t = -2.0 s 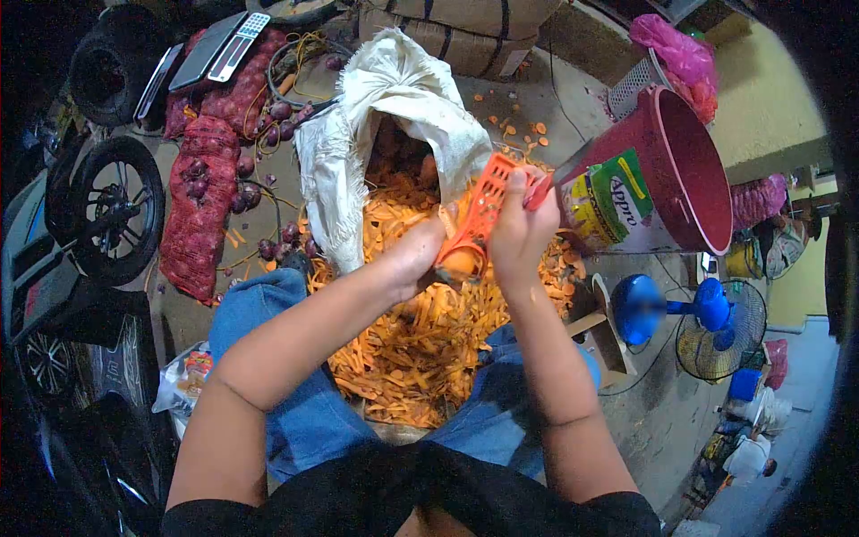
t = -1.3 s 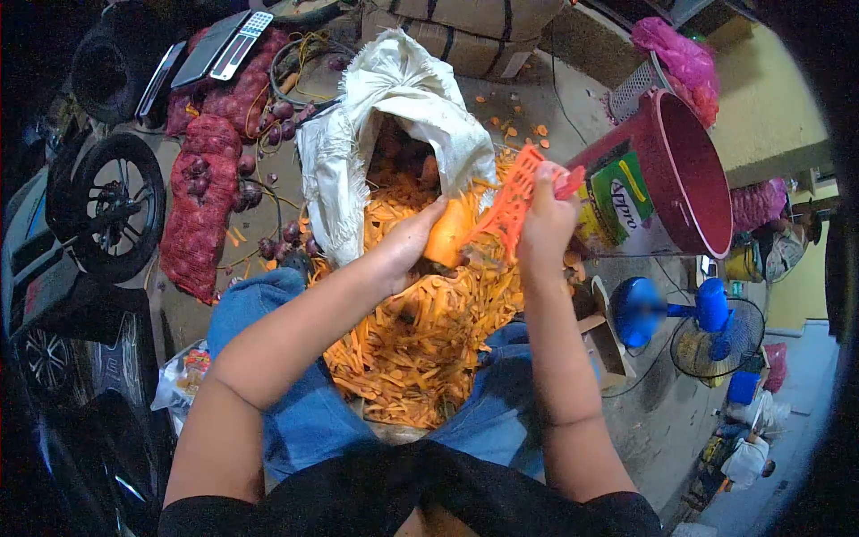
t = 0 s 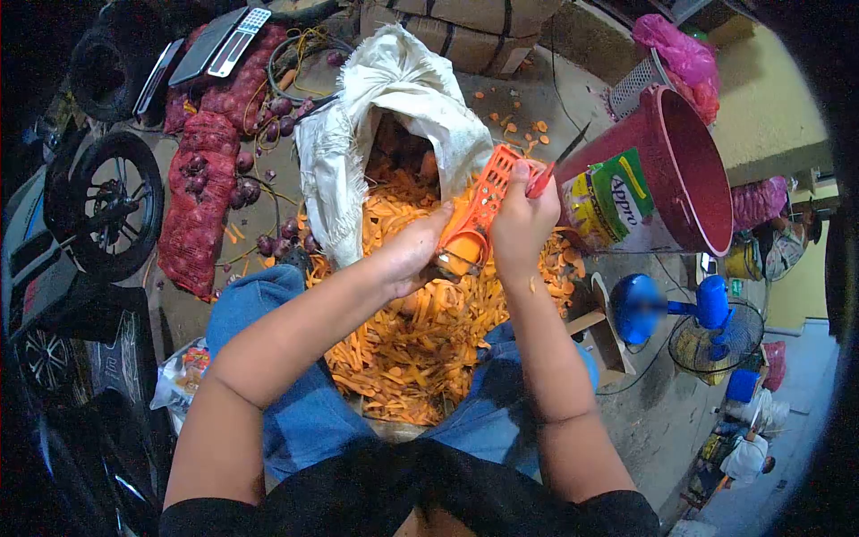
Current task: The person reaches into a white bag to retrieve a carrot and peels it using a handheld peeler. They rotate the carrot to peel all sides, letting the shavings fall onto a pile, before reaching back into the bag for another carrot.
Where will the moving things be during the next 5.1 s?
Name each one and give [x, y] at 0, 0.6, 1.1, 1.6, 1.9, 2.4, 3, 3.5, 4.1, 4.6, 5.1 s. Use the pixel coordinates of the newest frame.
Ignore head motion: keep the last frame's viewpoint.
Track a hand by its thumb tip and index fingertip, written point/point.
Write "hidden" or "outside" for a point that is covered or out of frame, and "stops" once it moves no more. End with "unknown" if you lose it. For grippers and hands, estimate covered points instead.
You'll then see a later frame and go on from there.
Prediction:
orange plastic peeler: [483, 204] [521, 206] [487, 258] [487, 265] [480, 260] [474, 266] [467, 273] [479, 277] [470, 279] [468, 280] [451, 296]
red-handled knife: [549, 173] [572, 169] [483, 213] [480, 228] [483, 212] [499, 200] [493, 183] [484, 223] [484, 222] [487, 226] [603, 237]
thick carrot: [459, 242] [434, 202] [445, 193] [458, 206] [452, 202] [467, 248] [465, 211] [455, 198] [461, 198] [463, 206] [471, 233]
left hand: [453, 204]/[481, 225] [454, 229]/[444, 197] [462, 223]/[452, 180] [475, 249]/[470, 195] [465, 242]/[460, 188] [483, 304]/[490, 231] [468, 238]/[464, 185] [464, 232]/[455, 189] [470, 225]/[458, 187] [470, 233]/[459, 178] [486, 268]/[478, 209]
right hand: [524, 164]/[517, 170] [553, 162]/[544, 172] [479, 230]/[501, 216] [483, 235]/[503, 227] [485, 221]/[496, 213] [487, 214]/[489, 219] [460, 201]/[448, 195] [498, 243]/[506, 239] [491, 246]/[494, 242] [478, 247]/[480, 244] [452, 252]/[451, 256]

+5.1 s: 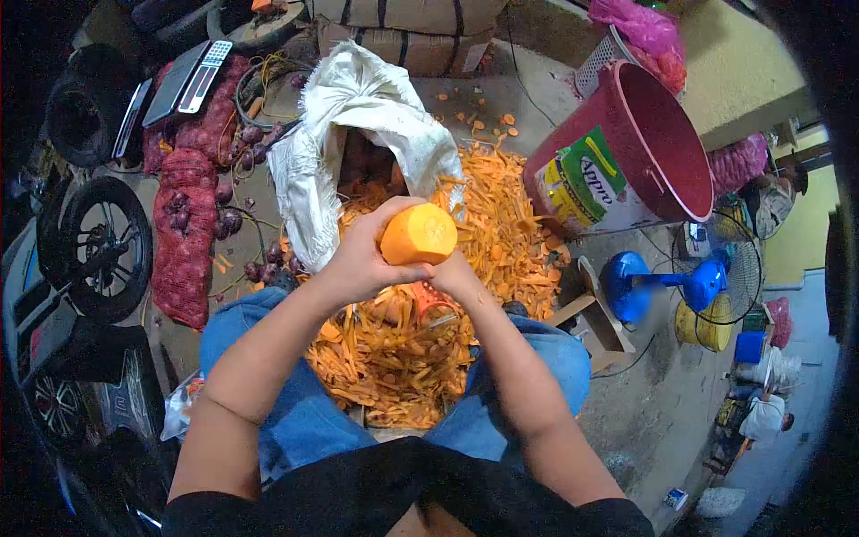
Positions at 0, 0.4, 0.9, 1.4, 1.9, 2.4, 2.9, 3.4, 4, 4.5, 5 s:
orange plastic peeler: [428, 298] [606, 208] [650, 240] [630, 224] [555, 221] [443, 263] [436, 258] [450, 259] [471, 232] [453, 251] [463, 215]
red-handled knife: [564, 219] [649, 219] [629, 243] [611, 230] [598, 185] [434, 217] [430, 210] [455, 216] [479, 183] [464, 181] [505, 182]
thick carrot: [419, 235] [391, 274] [726, 123] hidden hidden hidden hidden hidden hidden hidden hidden
tapered carrot: hidden hidden hidden [396, 272] [434, 210] [398, 184] [402, 185] [421, 209] [409, 214] [409, 207] [398, 200]
left hand: [436, 266]/[425, 212] [383, 284]/[376, 268] [612, 123]/[625, 75] [394, 292]/[401, 261] [446, 216]/[446, 203] [419, 215]/[405, 183] [421, 222]/[413, 191] [433, 256]/[437, 227] [434, 246]/[428, 190] [427, 226]/[420, 184] [368, 168]/[399, 170]
right hand: [424, 255]/[424, 259] [626, 196]/[611, 187] [665, 231]/[656, 224] [644, 204]/[635, 208] [580, 183]/[571, 180] [449, 233]/[452, 222] [441, 226]/[449, 215] [453, 222]/[462, 217] [452, 205]/[446, 207] [439, 201]/[437, 206] [472, 183]/[459, 183]

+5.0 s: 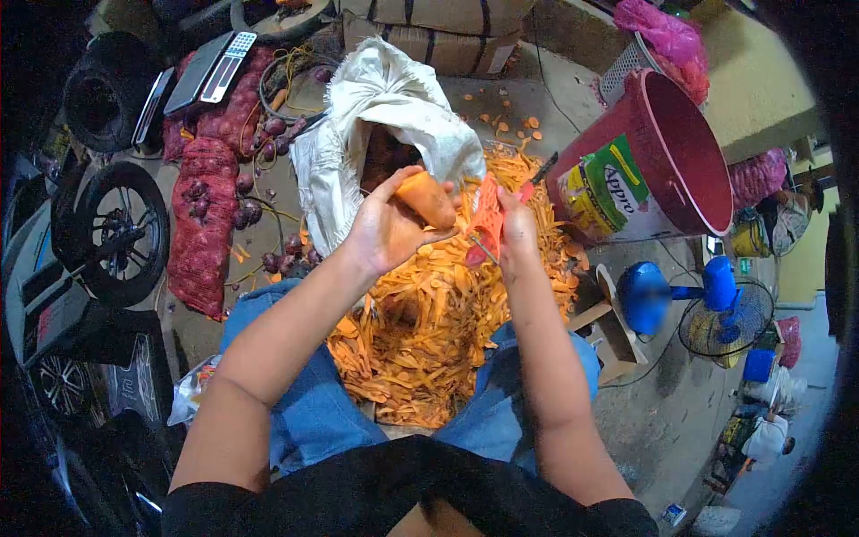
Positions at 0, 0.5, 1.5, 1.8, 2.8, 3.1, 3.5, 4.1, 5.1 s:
orange plastic peeler: [489, 217] [519, 208] [483, 210] [484, 211] [484, 213] [484, 213] [546, 189] [529, 191] [526, 188]
red-handled knife: [532, 187] [560, 189] [538, 185] [541, 186] [541, 188] [539, 187] [598, 185] [574, 184] [570, 181]
tapered carrot: [425, 200] [443, 218] [454, 246] [457, 247] [455, 225] [456, 227] [452, 239] [457, 252] [459, 263]
left hand: [397, 166]/[428, 169] [453, 217]/[458, 186] [446, 208]/[473, 224] [450, 209]/[478, 223] [440, 202]/[472, 211] [441, 206]/[473, 217] [447, 207]/[470, 225] [454, 217]/[472, 237] [461, 225]/[476, 253]
right hand: [499, 186]/[486, 186] [534, 181]/[516, 176] [516, 170]/[503, 180] [518, 174]/[507, 182] [516, 176]/[503, 190] [514, 177]/[501, 193] [574, 172]/[558, 176] [556, 170]/[546, 180] [556, 165]/[547, 175]

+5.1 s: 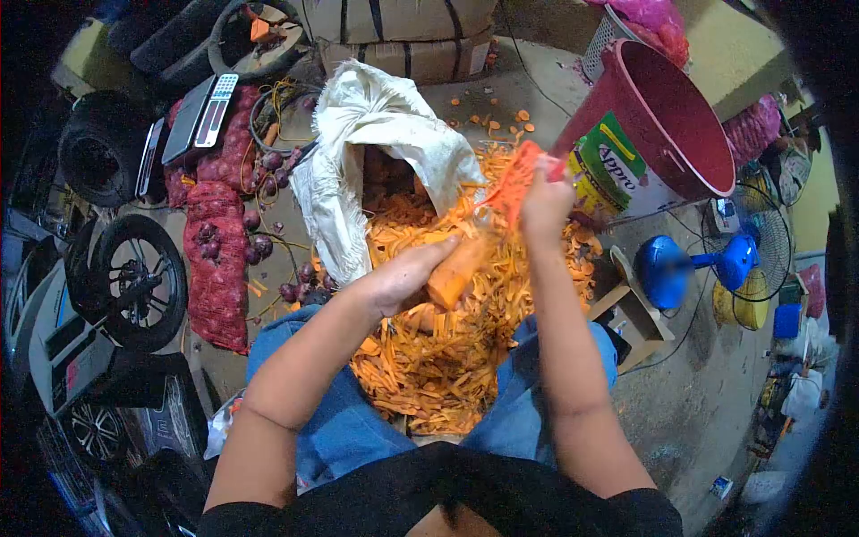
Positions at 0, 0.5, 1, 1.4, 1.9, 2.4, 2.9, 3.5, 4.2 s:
orange plastic peeler: [513, 184] [508, 185] [499, 190] [464, 216] [465, 215] [459, 217] [461, 218] [462, 216] [468, 214]
red-handled knife: [556, 169] [552, 169] [545, 167] [513, 172] [514, 172] [507, 176] [513, 173] stops
left hand: [451, 232]/[472, 257] [453, 229]/[473, 256] [452, 232]/[471, 250] [443, 226]/[467, 248] [444, 226]/[467, 249] [440, 223]/[465, 245] [444, 218]/[469, 243] stops
right hand: [538, 155]/[532, 167] [528, 159]/[524, 170] [526, 160]/[521, 169] [499, 167]/[497, 177] [498, 168]/[496, 174] [489, 171]/[486, 178] [495, 168]/[492, 176] stops

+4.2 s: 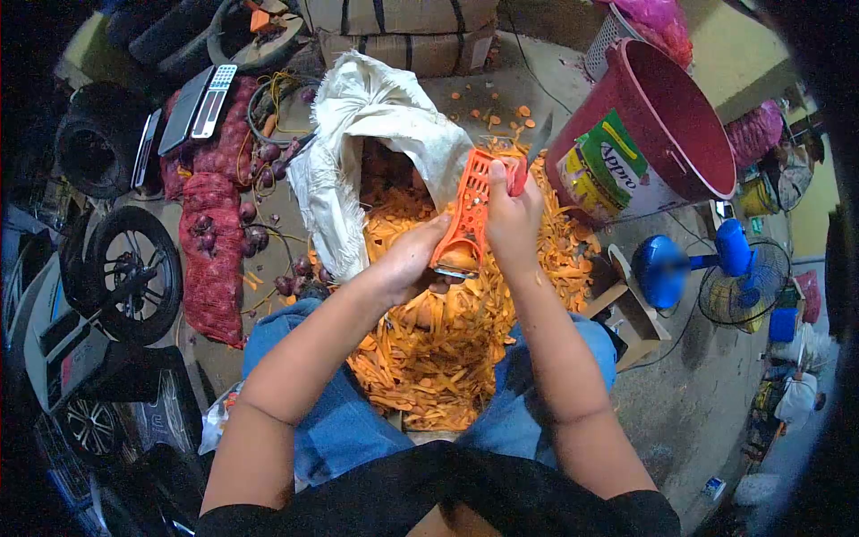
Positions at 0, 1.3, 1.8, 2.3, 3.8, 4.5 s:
orange plastic peeler: [470, 209] [475, 207] [464, 215] [509, 186] [506, 186] [459, 249]
red-handled knife: [519, 172] [530, 167] [514, 170] [564, 161] [562, 159] [451, 200]
tapered carrot: [458, 255] [445, 246] [456, 259] [445, 252] [448, 252] [419, 196]
left hand: [450, 215]/[473, 233] [441, 211]/[470, 230] [447, 218]/[471, 237] [444, 222]/[465, 243] [441, 222]/[463, 242] [428, 216]/[422, 186]
right hand: [500, 164]/[496, 174] [501, 156]/[497, 167] [489, 166]/[486, 175] [544, 151]/[538, 158] [542, 151]/[533, 158] [469, 223]/[468, 209]

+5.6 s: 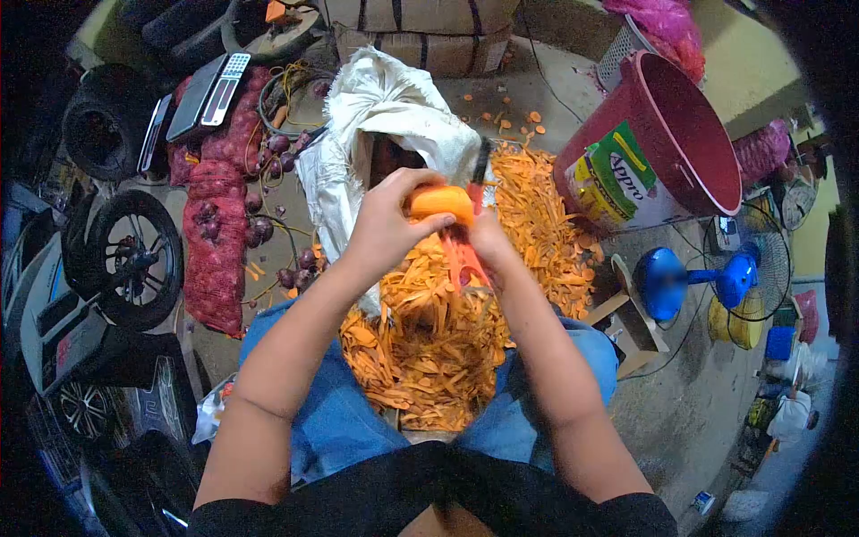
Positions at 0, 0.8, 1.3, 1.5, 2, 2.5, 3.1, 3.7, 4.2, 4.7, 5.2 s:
orange plastic peeler: [460, 262] [518, 213] [580, 198] [665, 212] [696, 245] [678, 220] [647, 200] [644, 201] [627, 201] [577, 198] [565, 184]
red-handled knife: [476, 185] [560, 174] [634, 174] [649, 224] [677, 242] [653, 228] [620, 213] [621, 215] [606, 218] [610, 174] [595, 156]
tapered carrot: [440, 205] [448, 205] [456, 222] [522, 193] [733, 115] hidden hidden hidden hidden hidden hidden
left hand: [447, 221]/[440, 185] [456, 223]/[452, 184] [449, 243]/[463, 216] [423, 274]/[434, 268] [688, 119]/[696, 69] [378, 266]/[373, 263] [405, 250]/[395, 240] [409, 267]/[392, 253] [399, 208]/[389, 212] [392, 167]/[392, 155] [380, 161]/[378, 157]
right hand: [450, 200]/[437, 203] [535, 171]/[530, 181] [608, 165]/[600, 166] [684, 190]/[675, 182] [719, 229]/[709, 225] [690, 203]/[682, 207] [656, 180]/[647, 186] [655, 180]/[645, 184] [632, 176]/[624, 175] [592, 165]/[584, 170] [576, 153]/[571, 158]

